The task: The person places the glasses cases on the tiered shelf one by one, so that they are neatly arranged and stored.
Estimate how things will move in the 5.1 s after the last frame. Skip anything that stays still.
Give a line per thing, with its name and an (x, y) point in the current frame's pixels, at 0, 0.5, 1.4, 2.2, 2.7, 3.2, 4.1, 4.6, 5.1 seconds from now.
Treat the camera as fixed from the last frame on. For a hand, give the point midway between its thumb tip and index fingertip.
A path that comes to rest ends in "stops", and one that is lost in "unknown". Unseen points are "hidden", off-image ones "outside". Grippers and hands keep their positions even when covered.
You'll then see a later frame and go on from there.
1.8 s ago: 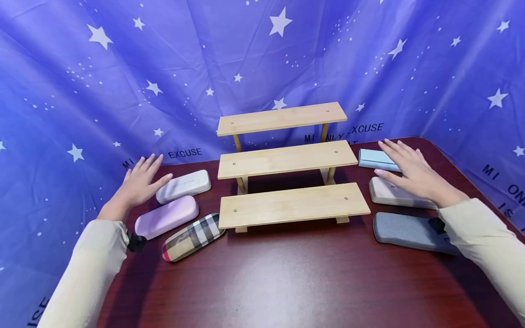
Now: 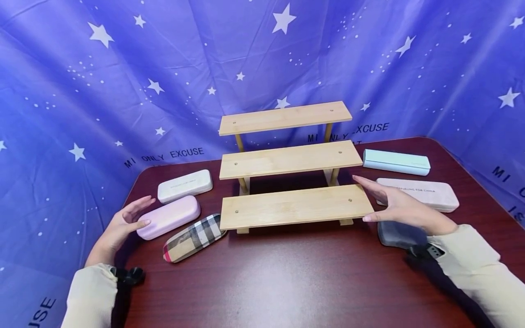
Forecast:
pink glasses case: (169, 217) (169, 216) (168, 217) (161, 214) (155, 196) (170, 173) (222, 142) (247, 129) (270, 119)
left hand: (152, 210) (152, 216) (153, 222) (145, 220) (137, 203) (152, 177) (205, 143) (231, 128) (253, 118)

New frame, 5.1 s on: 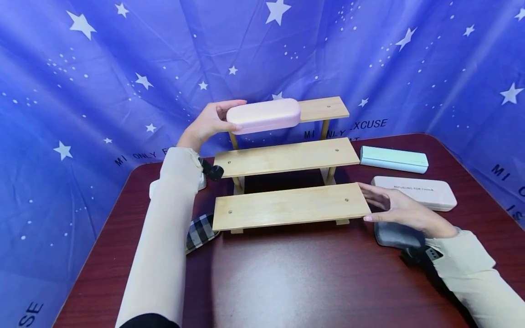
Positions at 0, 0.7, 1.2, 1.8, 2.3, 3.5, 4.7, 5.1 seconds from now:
pink glasses case: (263, 116) (295, 104) (308, 99) stops
left hand: (247, 115) (279, 102) (292, 98) (294, 98) (290, 98) (203, 155) (165, 221) (165, 229)

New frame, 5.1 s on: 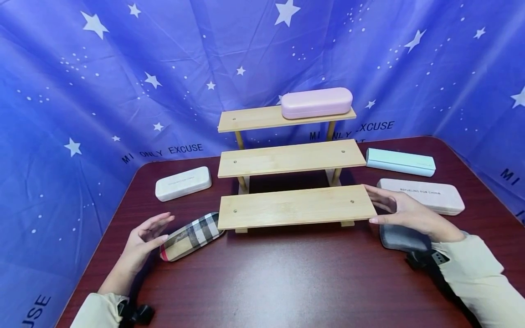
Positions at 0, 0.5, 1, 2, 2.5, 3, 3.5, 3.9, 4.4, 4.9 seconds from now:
plaid glasses case: (192, 236) (191, 236) (191, 235) (185, 228) (178, 212) (176, 190) (191, 171) (205, 152) (219, 131) (233, 119)
left hand: (171, 227) (184, 235) (189, 240) (179, 231) (169, 215) (167, 194) (182, 173) (195, 152) (209, 130) (223, 117)

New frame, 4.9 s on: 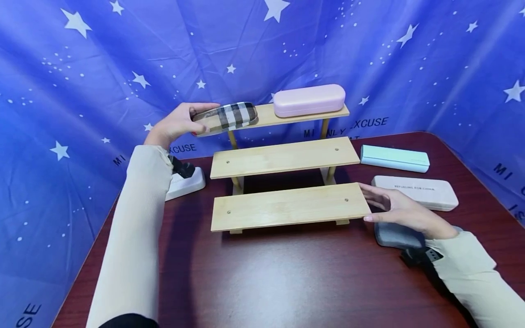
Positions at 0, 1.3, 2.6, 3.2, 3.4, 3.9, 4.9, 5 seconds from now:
plaid glasses case: (224, 118) (237, 113) stops
left hand: (214, 116) (230, 109) (178, 133) (161, 170) (158, 178) (161, 185) (163, 190) (163, 190)

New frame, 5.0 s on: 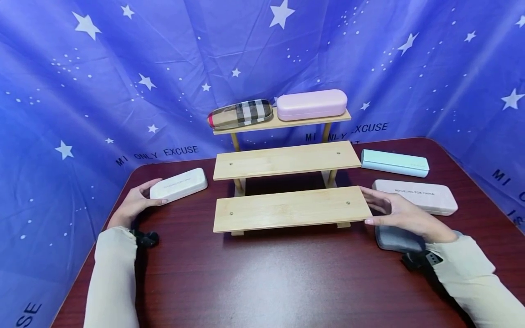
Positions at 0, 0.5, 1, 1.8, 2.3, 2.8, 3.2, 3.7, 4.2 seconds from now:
white glasses case: (179, 185) (175, 185) (168, 180) (166, 164) (194, 158) (232, 154) (247, 156) stops
left hand: (165, 191) (159, 188) (152, 183) (146, 167) (176, 158) (211, 156) (228, 157) stops

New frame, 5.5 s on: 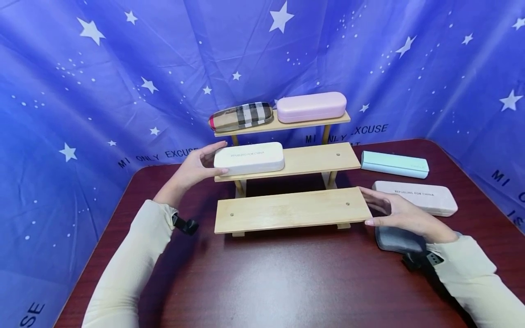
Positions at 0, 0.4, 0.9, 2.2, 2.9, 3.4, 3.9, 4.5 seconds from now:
dark grey glasses case: (404, 241) (404, 241) (404, 241) (404, 241) (429, 243) (429, 243) (430, 242) (438, 226)
left hand: (229, 156) (217, 161) (208, 182) (233, 210) stops
right hand: (367, 203) (376, 203) (415, 217) (438, 232) (438, 237) (438, 239) (440, 237) (451, 219)

